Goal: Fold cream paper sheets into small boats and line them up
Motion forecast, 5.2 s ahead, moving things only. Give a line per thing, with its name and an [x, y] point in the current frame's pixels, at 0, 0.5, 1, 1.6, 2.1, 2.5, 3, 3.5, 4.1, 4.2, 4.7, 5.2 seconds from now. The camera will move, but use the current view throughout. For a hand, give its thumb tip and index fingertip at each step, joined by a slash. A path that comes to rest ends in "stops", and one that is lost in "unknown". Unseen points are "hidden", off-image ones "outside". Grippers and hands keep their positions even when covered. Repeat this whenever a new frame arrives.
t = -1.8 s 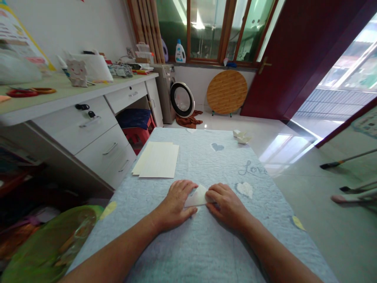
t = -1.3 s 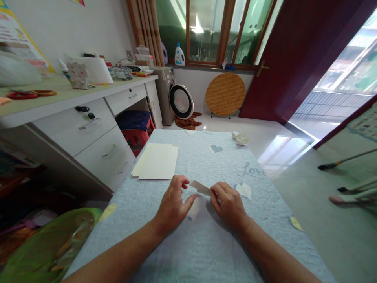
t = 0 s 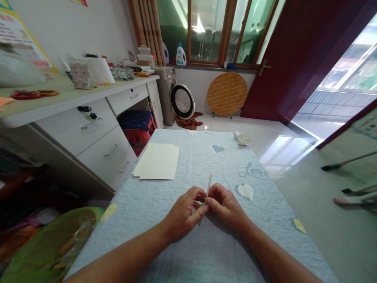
folded cream paper: [208, 192] [209, 191] [210, 189] [211, 189] [211, 190] [214, 193] [213, 199] [210, 194] [215, 199] [215, 199] [207, 198] [207, 198]
left hand: [208, 206]/[208, 201] [207, 204]/[210, 202] [206, 202]/[209, 199] [205, 202]/[207, 198] [206, 203]/[208, 199] [205, 206]/[211, 198] [205, 211]/[208, 185] [203, 204]/[208, 186] [209, 211]/[208, 187] [210, 211]/[208, 187] [204, 197]/[210, 187] [206, 200]/[212, 187]
right hand: [206, 199]/[210, 201] [206, 198]/[210, 200] [207, 196]/[208, 196] [209, 194]/[207, 194] [209, 195]/[206, 194] [213, 199]/[213, 200] [210, 202]/[206, 198] [211, 197]/[210, 194] [210, 196]/[209, 198] [210, 197]/[209, 199] [213, 198]/[209, 192] [216, 197]/[211, 192]

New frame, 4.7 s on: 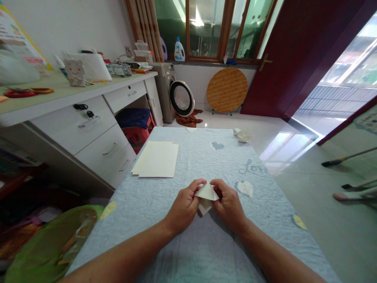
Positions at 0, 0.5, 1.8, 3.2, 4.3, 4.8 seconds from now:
folded cream paper: [206, 196] [206, 196] [210, 198] [203, 200] [200, 190] [203, 189]
left hand: [203, 195]/[209, 185] [205, 197]/[211, 184] [202, 183]/[204, 189] [193, 198]/[202, 193] [196, 190]/[200, 179] [201, 194]/[201, 198]
right hand: [213, 195]/[209, 189] [215, 195]/[210, 189] [211, 194]/[208, 196] [213, 196]/[207, 192] [211, 194]/[206, 196] [208, 199]/[203, 202]

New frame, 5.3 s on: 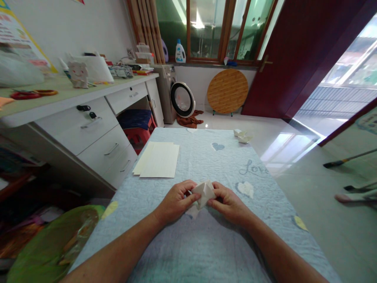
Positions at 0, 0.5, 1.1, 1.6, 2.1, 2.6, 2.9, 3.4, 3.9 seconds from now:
left hand: [201, 196]/[201, 199] [205, 200]/[200, 202] [205, 208]/[205, 209] [204, 208]/[205, 205] [204, 195]/[203, 205] [204, 190]/[201, 199] [205, 191]/[202, 201] [206, 189]/[201, 198] [203, 189]/[199, 199]
right hand: [207, 202]/[206, 207] [207, 193]/[209, 200] [206, 199]/[208, 202] [206, 200]/[207, 202] [208, 196]/[207, 193] [207, 200]/[210, 186] [209, 196]/[211, 196] stops

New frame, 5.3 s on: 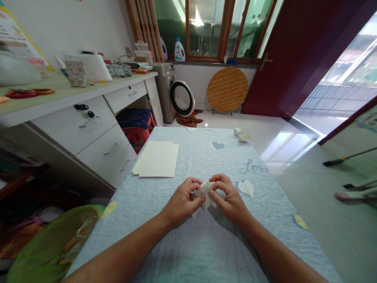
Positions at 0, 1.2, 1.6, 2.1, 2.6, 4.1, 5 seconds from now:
folded cream paper: [205, 194] [204, 190] [206, 185] [206, 185] [204, 193] stops
left hand: [206, 198]/[206, 199] [204, 192]/[200, 197] [209, 202]/[206, 186] [205, 199]/[205, 200] [200, 194]/[203, 195] [194, 209]/[208, 209] [192, 212]/[211, 204]
right hand: [211, 192]/[209, 195] [208, 194]/[211, 197] [208, 189]/[212, 191] [211, 191]/[213, 195] [213, 195]/[208, 195] [213, 199]/[206, 201] [211, 201]/[205, 205]

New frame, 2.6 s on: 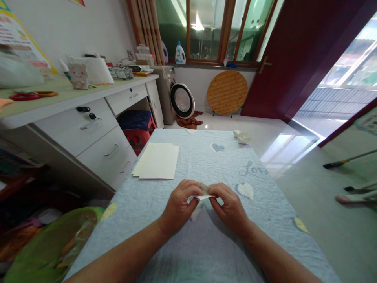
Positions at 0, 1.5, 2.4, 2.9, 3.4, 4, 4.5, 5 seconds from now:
left hand: [200, 197]/[203, 198] [193, 211]/[207, 211] [191, 214]/[210, 207] [192, 217]/[204, 215] [197, 209]/[201, 210] [202, 221]/[210, 205] [203, 223]/[211, 205] [204, 218]/[210, 205]
right hand: [212, 197]/[208, 198] [212, 202]/[205, 204] [211, 203]/[205, 207] [210, 203]/[204, 205] [206, 202]/[205, 201] [215, 197]/[212, 186] [213, 202]/[203, 196] [217, 201]/[205, 194]

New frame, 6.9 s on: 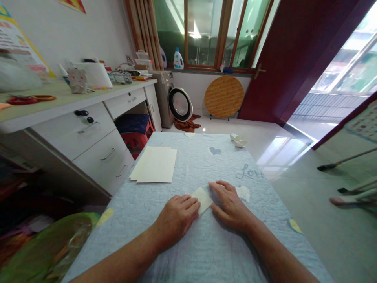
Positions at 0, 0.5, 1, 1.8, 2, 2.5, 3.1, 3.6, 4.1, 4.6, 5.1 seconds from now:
left hand: [196, 214]/[200, 209] [200, 219]/[203, 217] [196, 218]/[201, 215] [197, 207]/[198, 210] [193, 201]/[194, 203] [193, 198]/[192, 200] [191, 199]/[191, 201] [191, 195]/[190, 199] [190, 195]/[189, 197] [200, 214]/[207, 207] [199, 215]/[207, 207]
right hand: [214, 205]/[208, 187] [212, 210]/[206, 215] [219, 207]/[212, 210] [207, 203]/[206, 208] [209, 201]/[208, 206] [209, 197]/[209, 202] [209, 198]/[210, 203] [209, 196]/[211, 201] [208, 195]/[211, 200] stops

